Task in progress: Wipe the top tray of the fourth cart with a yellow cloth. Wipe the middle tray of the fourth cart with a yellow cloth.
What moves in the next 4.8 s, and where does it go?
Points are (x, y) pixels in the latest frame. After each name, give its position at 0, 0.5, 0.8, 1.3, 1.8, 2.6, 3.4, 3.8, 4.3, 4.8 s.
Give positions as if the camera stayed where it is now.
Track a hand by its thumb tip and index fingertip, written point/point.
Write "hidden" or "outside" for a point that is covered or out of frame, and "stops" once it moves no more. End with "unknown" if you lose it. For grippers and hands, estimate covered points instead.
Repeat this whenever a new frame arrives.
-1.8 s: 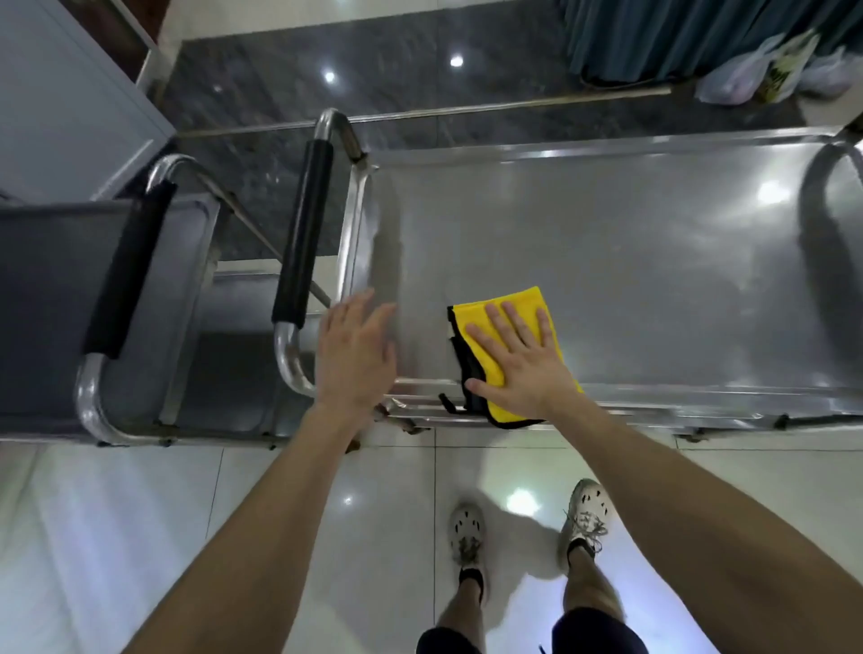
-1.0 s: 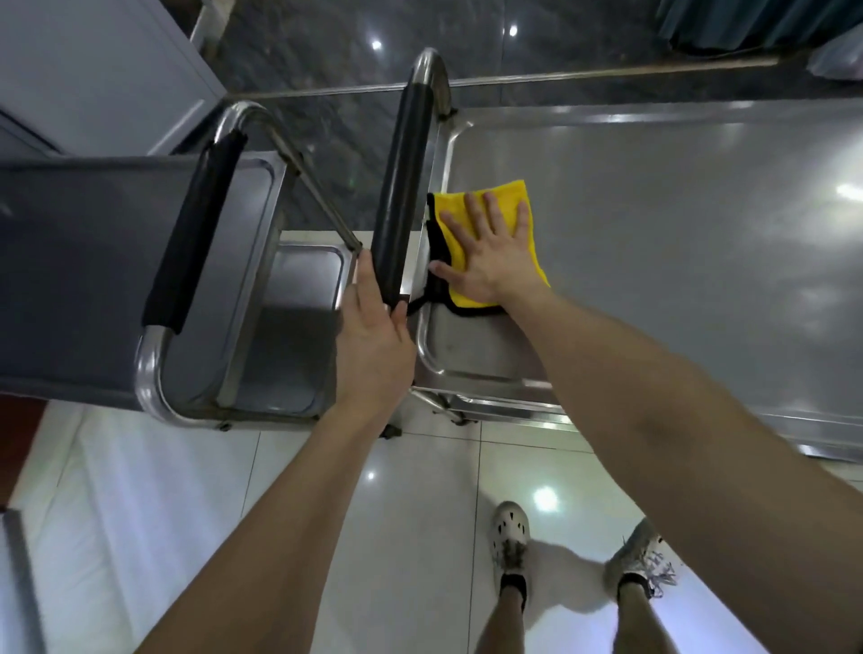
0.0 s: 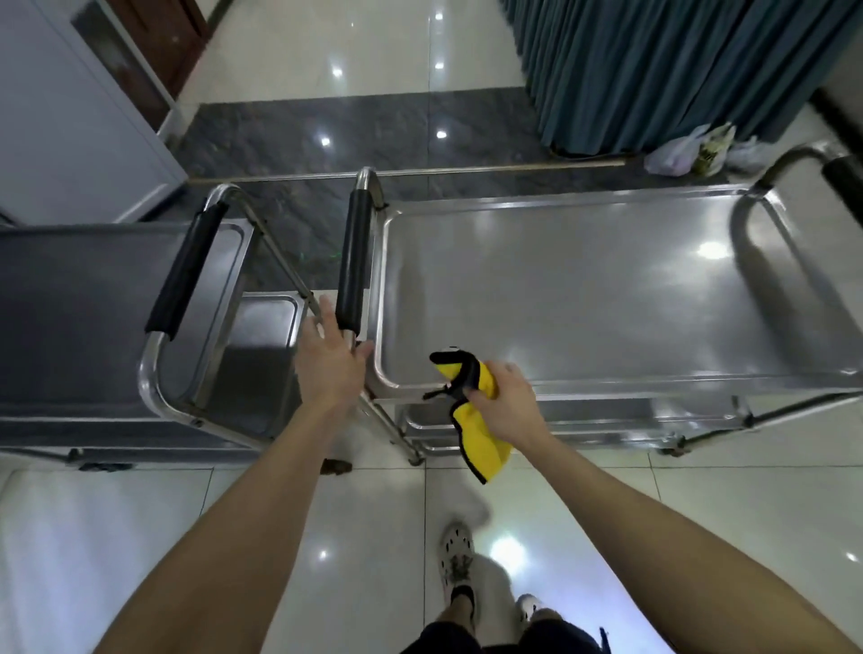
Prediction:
yellow cloth with black trim: (472, 415) (539, 442) (490, 545) (435, 540) (460, 516) (465, 416) (440, 427) (427, 342) (407, 382) (517, 390)
left hand: (366, 340)/(323, 300) (537, 513)/(518, 467) (495, 513)/(490, 495) (400, 561)/(414, 518) (415, 483)/(398, 472) (412, 427)/(387, 430) (368, 405)/(371, 415) (368, 412)/(367, 423) (366, 407)/(366, 423) (367, 406)/(369, 411)
right hand: (470, 385)/(474, 377) (572, 431)/(553, 415) (552, 509)/(574, 472) (440, 539)/(454, 534) (495, 499)/(522, 467) (460, 422)/(471, 391) (413, 436)/(426, 400) (400, 345)/(416, 320) (375, 388)/(387, 357) (493, 386)/(506, 361)

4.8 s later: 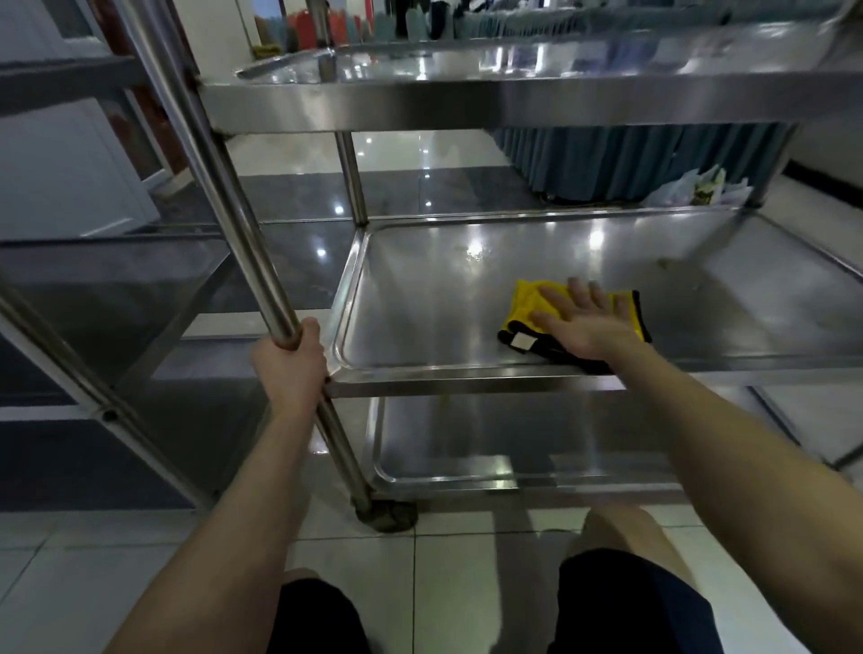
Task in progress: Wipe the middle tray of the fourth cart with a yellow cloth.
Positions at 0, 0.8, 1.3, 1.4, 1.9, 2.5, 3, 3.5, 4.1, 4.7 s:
yellow cloth with black trim: (573, 324) (462, 335) (526, 308) (467, 298) (411, 336) (594, 332) (602, 332) (809, 325) (633, 301) (786, 299)
left hand: (310, 324)/(314, 349) (311, 323)/(315, 344) (317, 326)/(317, 356) (318, 324)/(317, 349) (281, 318)/(280, 352) (292, 308)/(268, 324) (566, 293)/(557, 290) (596, 303)/(571, 296) (598, 298)/(563, 292) (599, 300)/(572, 289)
right hand: (534, 313)/(547, 287) (426, 340)/(428, 305) (477, 293)/(503, 269) (416, 292)/(445, 268) (370, 338)/(378, 305) (575, 324)/(580, 294) (560, 328)/(559, 298) (782, 317)/(774, 289) (606, 302)/(596, 276) (751, 282)/(754, 265)

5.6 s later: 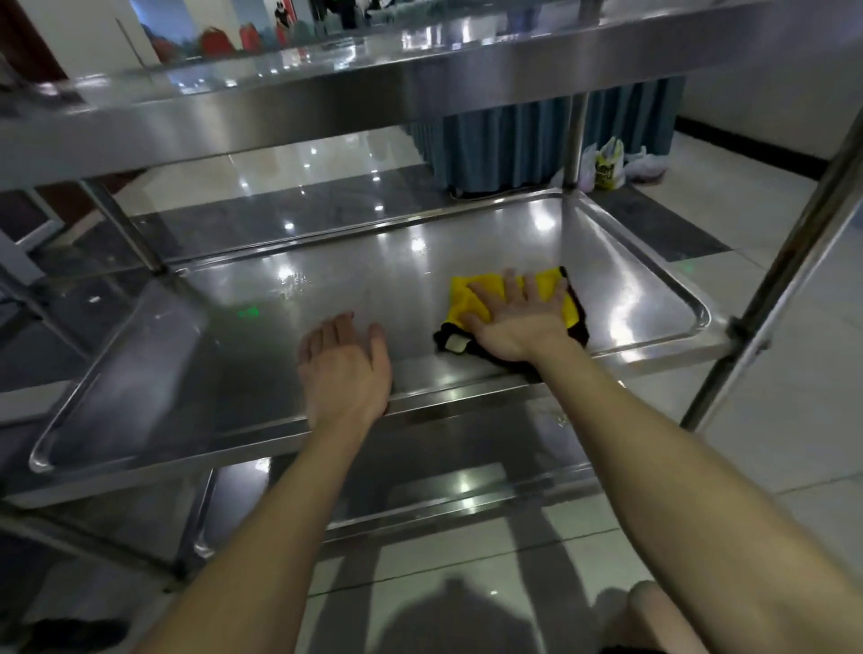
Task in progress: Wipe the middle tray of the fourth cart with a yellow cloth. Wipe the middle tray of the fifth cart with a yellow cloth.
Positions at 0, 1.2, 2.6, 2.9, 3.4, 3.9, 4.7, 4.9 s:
yellow cloth with black trim: (512, 316) (289, 366) (171, 449) (251, 451) (557, 463) hidden hidden hidden
left hand: (370, 327)/(348, 319) (181, 369)/(179, 353) (71, 402)/(70, 389) (99, 401)/(108, 385) (509, 487)/(523, 443) unknown
right hand: (468, 313)/(479, 281) (240, 378)/(247, 342) (129, 485)/(160, 419) (259, 491)/(244, 429) (550, 472)/(573, 423) unknown

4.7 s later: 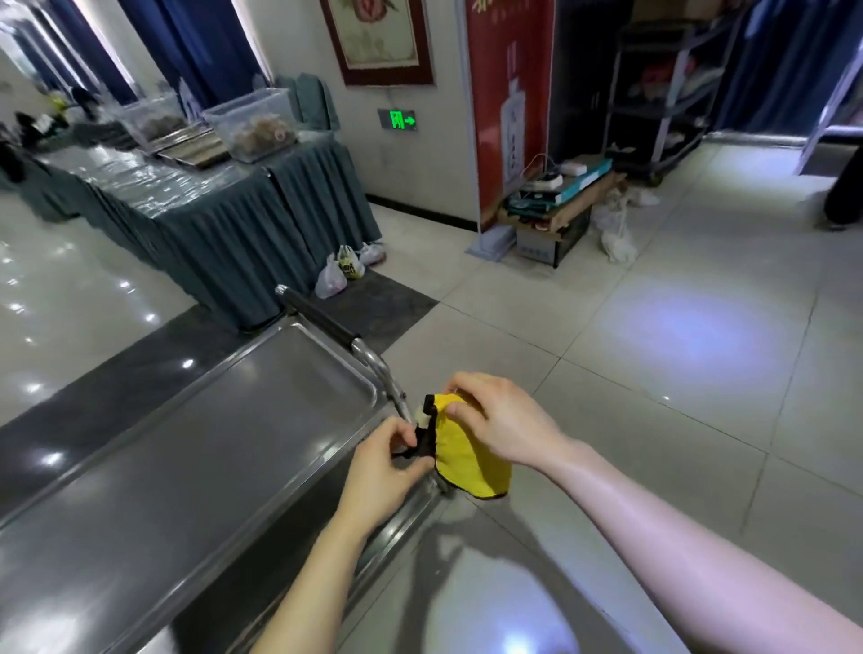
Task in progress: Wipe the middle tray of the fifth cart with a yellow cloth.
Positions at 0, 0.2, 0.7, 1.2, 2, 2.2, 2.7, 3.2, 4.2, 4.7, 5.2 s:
yellow cloth with black trim: (468, 448) (501, 390) (530, 281) (482, 215) (336, 203) (302, 201) (222, 235) (192, 305) (213, 346) (274, 381) (304, 407)
left hand: (433, 465)/(412, 445) (473, 409)/(465, 388) (512, 299)/(506, 290) (458, 227)/(454, 223) (329, 219)/(325, 213) (301, 215)/(293, 209) (222, 249)/(217, 247) (198, 313)/(195, 315) (239, 336)/(231, 341) (293, 374)/(287, 376) (309, 389)/(308, 392)
right hand: (449, 405)/(449, 403) (493, 342)/(492, 339) (525, 230)/(514, 230) (491, 181)/(481, 176) (326, 182)/(319, 183) (290, 177)/(284, 178) (211, 220)/(200, 220) (167, 298)/(165, 303) (192, 366)/(191, 360) (255, 399)/(263, 402) (300, 418)/(302, 435)

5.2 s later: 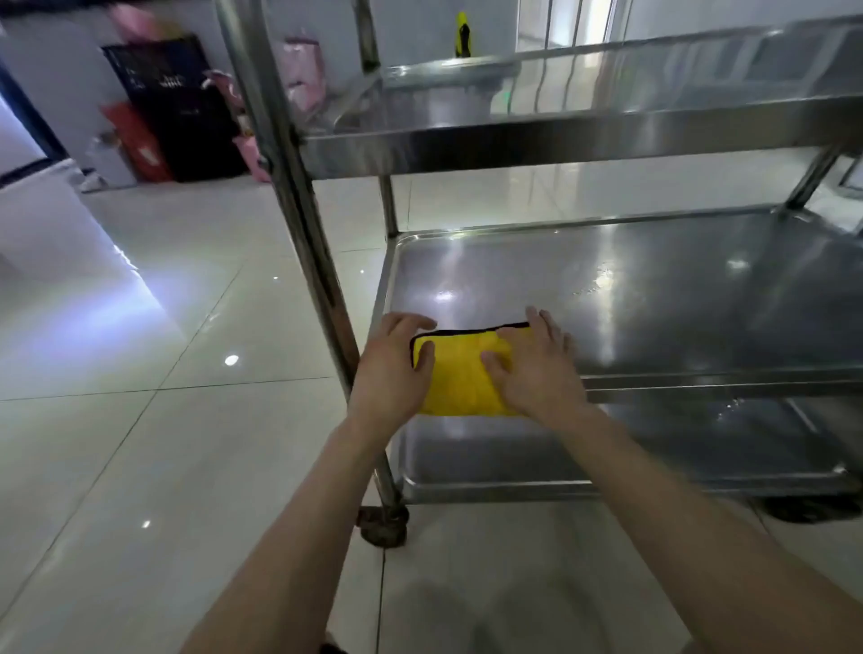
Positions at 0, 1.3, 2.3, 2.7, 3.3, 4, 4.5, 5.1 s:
yellow cloth with black trim: (465, 371) (430, 342) (552, 354) (538, 292) (522, 350) (670, 358) (638, 286) (656, 344)
left hand: (428, 342)/(435, 327) (348, 312)/(338, 351) (451, 337)/(426, 316) (456, 335)/(427, 313) (454, 325)/(433, 312) (569, 328)/(547, 310) stops
right hand: (486, 355)/(501, 335) (385, 351)/(397, 319) (516, 360)/(524, 325) (501, 295)/(511, 270) (487, 359)/(484, 324) (620, 361)/(637, 325) (594, 290)/(605, 263) (625, 353)/(620, 317)

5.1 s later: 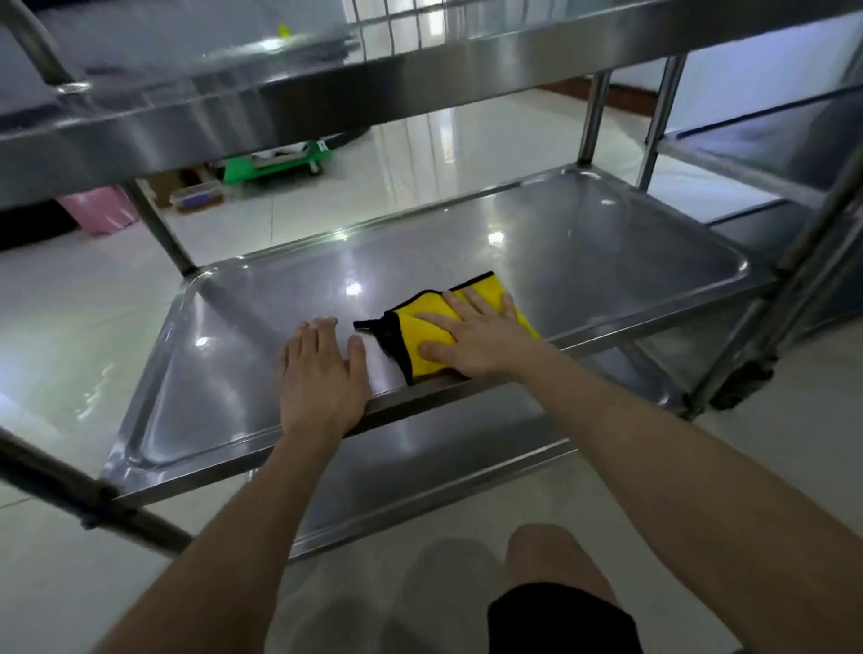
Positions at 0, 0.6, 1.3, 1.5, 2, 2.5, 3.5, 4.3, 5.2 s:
yellow cloth with black trim: (453, 328) (575, 301) (573, 300) (573, 299) (532, 256) (551, 285) (571, 286) (516, 239) (504, 277)
left hand: (353, 337)/(334, 326) (459, 302)/(439, 294) (499, 305)/(475, 294) (499, 309)/(475, 292) (492, 304)/(470, 286) (481, 300)/(455, 293) (481, 296)/(453, 289) (489, 292)/(460, 275) (341, 332)/(315, 322)
right hand: (421, 345)/(419, 308) (534, 308)/(540, 275) (534, 307)/(544, 273) (533, 307)/(543, 273) (494, 268)/(505, 239) (530, 299)/(513, 271) (551, 302)/(533, 273) (489, 252)/(485, 228) (469, 293)/(468, 264)

